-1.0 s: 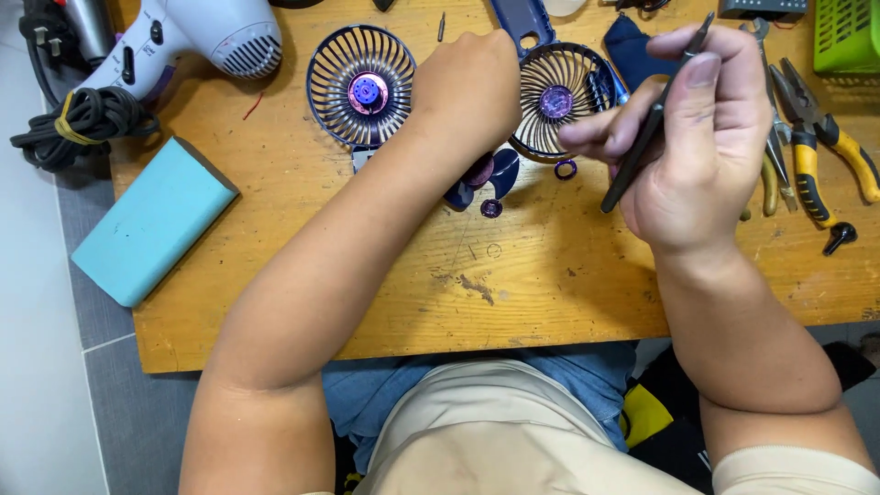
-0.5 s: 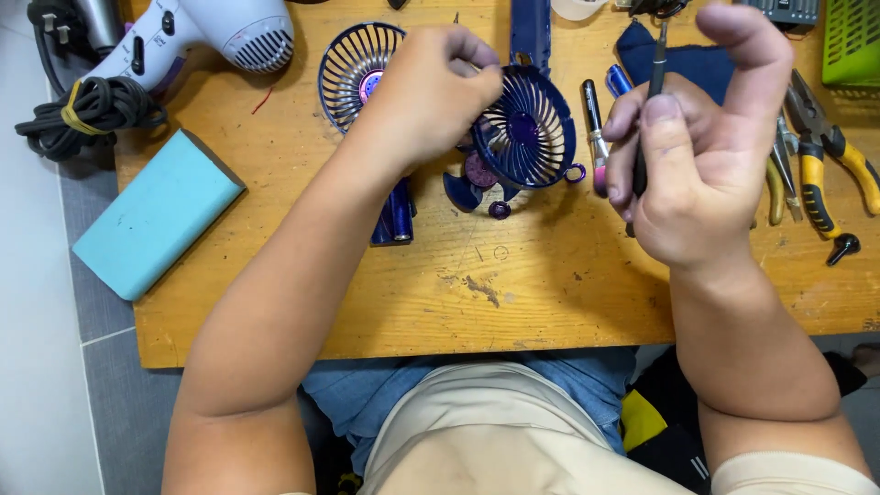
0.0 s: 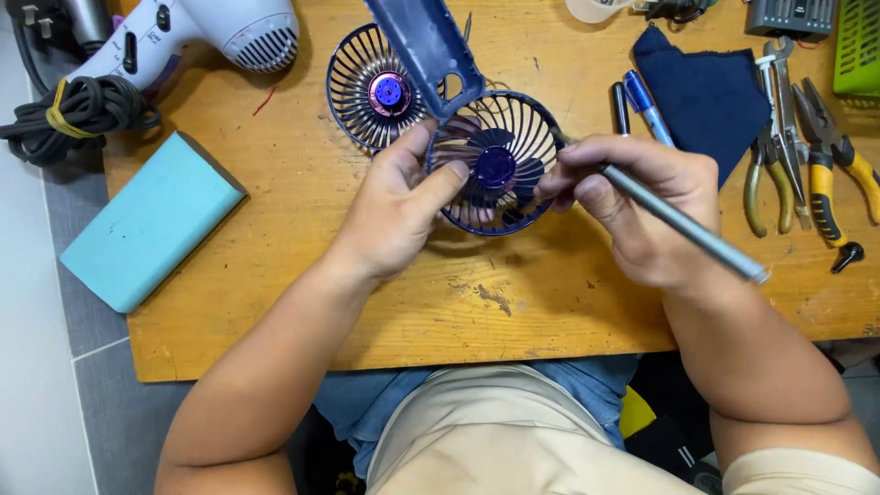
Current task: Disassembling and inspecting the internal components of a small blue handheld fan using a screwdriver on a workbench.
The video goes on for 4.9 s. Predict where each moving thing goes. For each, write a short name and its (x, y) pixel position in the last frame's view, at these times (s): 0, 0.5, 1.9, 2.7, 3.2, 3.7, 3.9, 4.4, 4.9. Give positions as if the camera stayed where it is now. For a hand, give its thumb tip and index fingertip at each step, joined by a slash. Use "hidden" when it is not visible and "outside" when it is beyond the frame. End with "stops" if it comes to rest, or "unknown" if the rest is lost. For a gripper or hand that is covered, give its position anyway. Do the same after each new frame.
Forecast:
blue fan grille cover with handle shell: (480, 138) (489, 168) (488, 168) (487, 168) (492, 171) (496, 177) (491, 173) (483, 164) (483, 164)
gray precision screwdriver: (667, 213) (617, 229) (617, 230) (615, 231) (600, 244) (608, 256) (619, 246) (631, 248) (632, 246)
left hand: (467, 167)/(477, 134) (482, 201)/(488, 154) (482, 208)/(492, 168) (483, 209)/(492, 168) (484, 212)/(495, 173) (485, 217)/(496, 174) (483, 213)/(492, 172) (473, 202)/(479, 148) (474, 203)/(482, 155)
right hand: (580, 187)/(568, 154) (528, 211)/(535, 197) (525, 209)/(532, 196) (523, 210)/(530, 197) (515, 212)/(519, 205) (517, 216)/(519, 211) (518, 220)/(528, 207) (529, 228)/(530, 220) (530, 229)/(532, 220)

